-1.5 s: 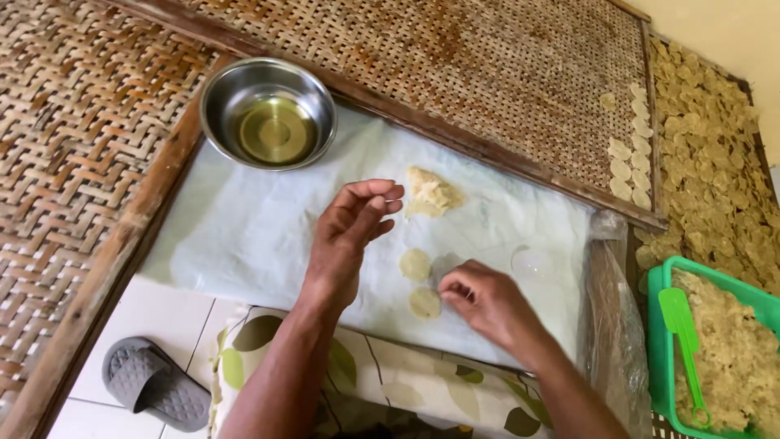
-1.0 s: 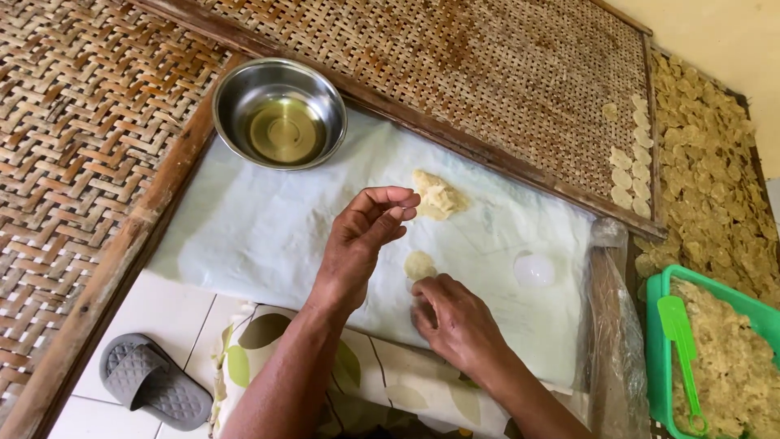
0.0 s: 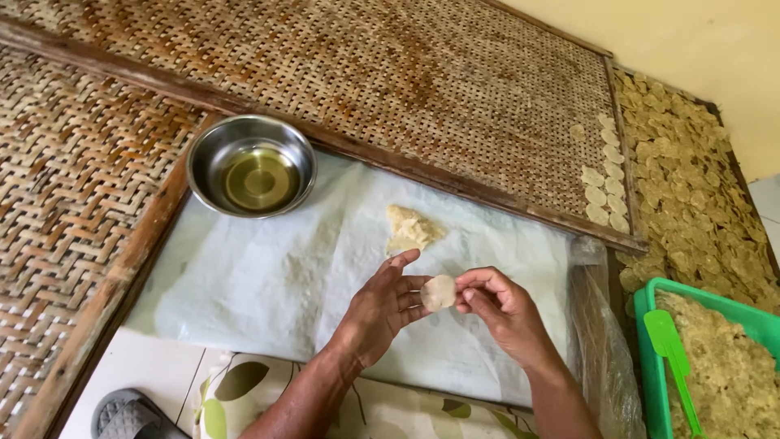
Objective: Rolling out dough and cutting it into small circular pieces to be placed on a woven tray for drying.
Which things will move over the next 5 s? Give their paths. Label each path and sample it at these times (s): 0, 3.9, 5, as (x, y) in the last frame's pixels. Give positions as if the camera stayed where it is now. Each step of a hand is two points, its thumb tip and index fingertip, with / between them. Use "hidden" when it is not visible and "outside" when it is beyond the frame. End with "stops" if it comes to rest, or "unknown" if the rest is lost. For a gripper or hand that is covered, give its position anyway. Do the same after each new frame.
thin round dough piece: (438, 293) (590, 165) (590, 165)
dried yellowish round chip: (576, 132) (700, 154) hidden
right hand: (467, 291)/(457, 285) (706, 161)/(700, 154) (615, 211)/(614, 196)

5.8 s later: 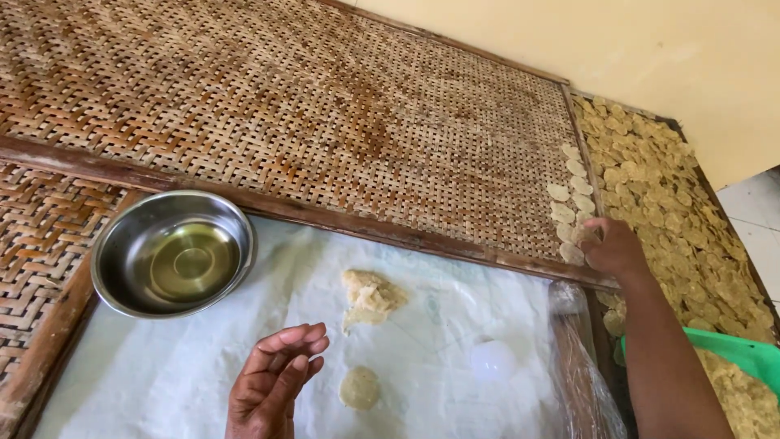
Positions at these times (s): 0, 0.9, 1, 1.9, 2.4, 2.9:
thin round dough piece: (360, 388) (360, 388) (360, 388) (363, 385) (379, 377) (385, 368)
left hand: (297, 363)/(301, 334) (247, 351)/(245, 326) (247, 351)/(246, 326) (259, 360)/(266, 333) (288, 356)/(294, 329) (323, 349)/(362, 325)
right hand: (583, 242)/(589, 228) (438, 366)/(437, 355) (390, 394)/(391, 381) (374, 385)/(373, 379) (399, 371)/(390, 363) (427, 358)/(414, 344)

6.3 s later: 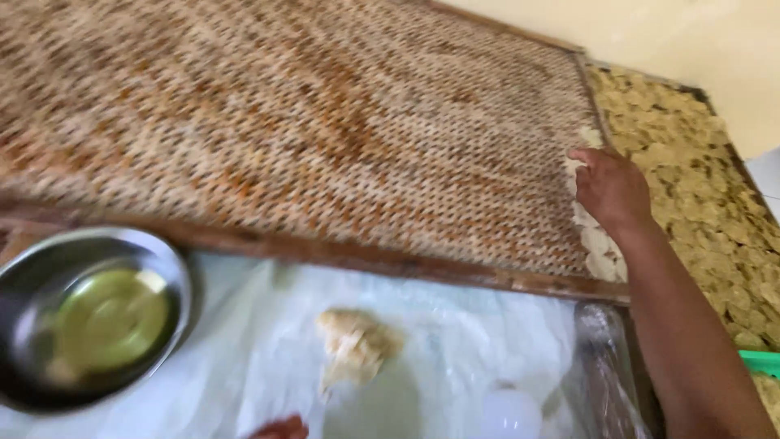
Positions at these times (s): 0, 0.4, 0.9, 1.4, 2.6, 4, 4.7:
thin round dough piece: (574, 165) (578, 184) stops
lump of dough: (357, 345) (334, 350) (335, 428) outside stops
plastic-wrapped wooden rolling pin: (606, 384) (606, 384) (606, 384) (584, 407) outside outside outside
small translucent white plastic cutter cup: (511, 412) (511, 412) (511, 412) (511, 412) (511, 412) (511, 412) (533, 404)
left hand: (227, 438)/(232, 433) outside/(221, 412) (251, 429)/(253, 400) (288, 416)/(294, 386) outside outside outside
right hand: (585, 172)/(577, 156) (361, 346)/(348, 307) (339, 430)/(359, 365) (597, 408)/(615, 376) outside outside (537, 426)/(522, 389)

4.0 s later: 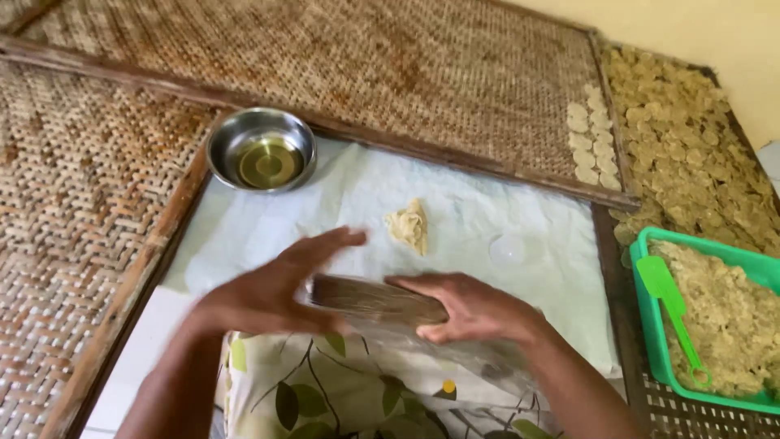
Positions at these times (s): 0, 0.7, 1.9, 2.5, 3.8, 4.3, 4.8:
lump of dough: (408, 226) (408, 226) (408, 226) (419, 212) (408, 228) stops
plastic-wrapped wooden rolling pin: (414, 306) (369, 272) (408, 240) (409, 225) (416, 231) (412, 236) (406, 243)
small translucent white plastic cutter cup: (508, 251) (528, 252) (582, 251) stops
left hand: (335, 329)/(358, 233) (325, 311)/(330, 267) (369, 245)/(373, 218) (377, 193)/(371, 178) (385, 189)/(393, 143) (381, 196)/(380, 159) (373, 210)/(364, 186)
right hand: (419, 343)/(380, 279) (529, 261)/(520, 237) (439, 286)/(447, 239) (439, 203)/(436, 186) (447, 190)/(445, 170) (441, 197)/(437, 173) (441, 210)/(433, 186)

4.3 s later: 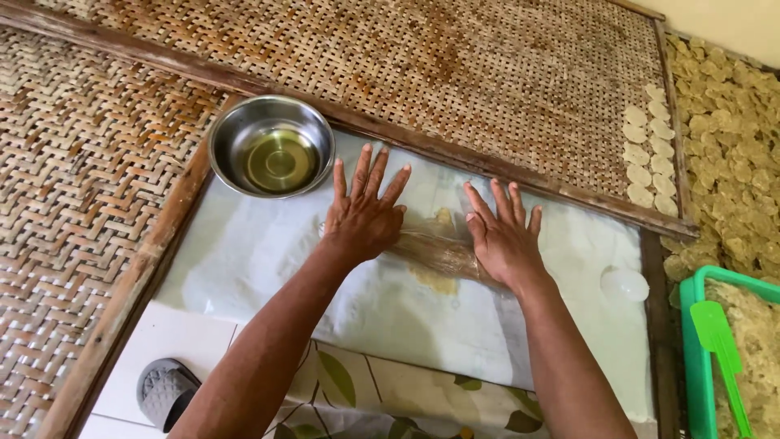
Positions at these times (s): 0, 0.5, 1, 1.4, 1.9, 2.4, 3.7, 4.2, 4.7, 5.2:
lump of dough: (436, 254) (438, 254) (440, 264) (437, 282) (435, 279) (441, 264) (438, 267) (436, 305) (417, 312) (425, 283)
plastic-wrapped wooden rolling pin: (433, 251) (426, 261) (428, 276) (424, 306) (422, 265) (430, 243) (442, 288) (441, 332) (448, 289) (438, 242)
left hand: (403, 211)/(406, 167) (393, 227)/(384, 196) (390, 254)/(377, 222) (390, 307)/(372, 257) (397, 247)/(375, 225) (387, 207)/(396, 169) (416, 280)/(405, 237) (407, 357)/(402, 300) (397, 285)/(423, 242) (395, 237)/(414, 195)
right hand: (472, 217)/(469, 187) (471, 232)/(463, 202) (472, 255)/(465, 220) (473, 292)/(469, 252) (473, 204)/(467, 188) (469, 177)/(468, 162) (485, 245)/(479, 212) (491, 316)/(492, 275) (478, 336)/(489, 282) (468, 285)/(481, 232)

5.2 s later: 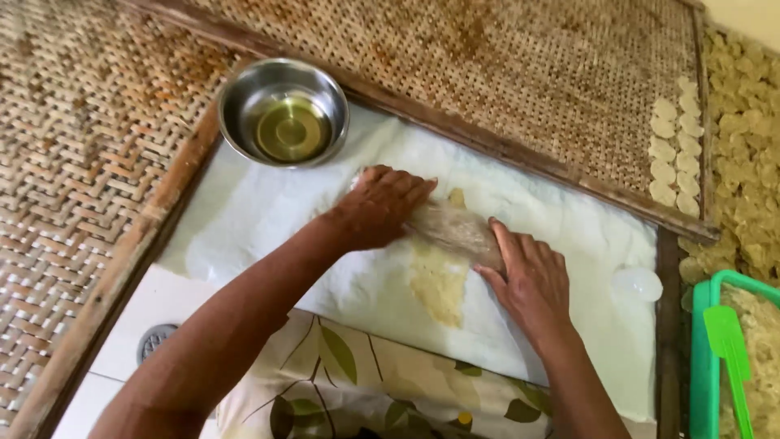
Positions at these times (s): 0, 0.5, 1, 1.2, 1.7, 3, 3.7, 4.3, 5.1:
lump of dough: (439, 263) (438, 258) (441, 261) (442, 260) (439, 258) (446, 260) (433, 282) (431, 272) (444, 247)
plastic-wrapped wooden rolling pin: (451, 227) (453, 215) (446, 226) (447, 234) (447, 224) (443, 303) (479, 242) (467, 245) (439, 302)
left hand: (409, 219)/(430, 178) (453, 167)/(466, 113) (439, 194)/(446, 149) (435, 205)/(442, 164) (429, 188)/(434, 144) (413, 300)/(409, 248) (419, 262)/(425, 205) (412, 261)/(420, 203) (375, 283)/(424, 247)
right hand: (478, 271)/(495, 219) (485, 197)/(487, 166) (480, 210)/(478, 179) (483, 215)/(478, 184) (479, 198)/(482, 164) (470, 312)/(493, 268) (437, 353)/(439, 327) (474, 291)/(461, 286) (503, 372)/(485, 312)

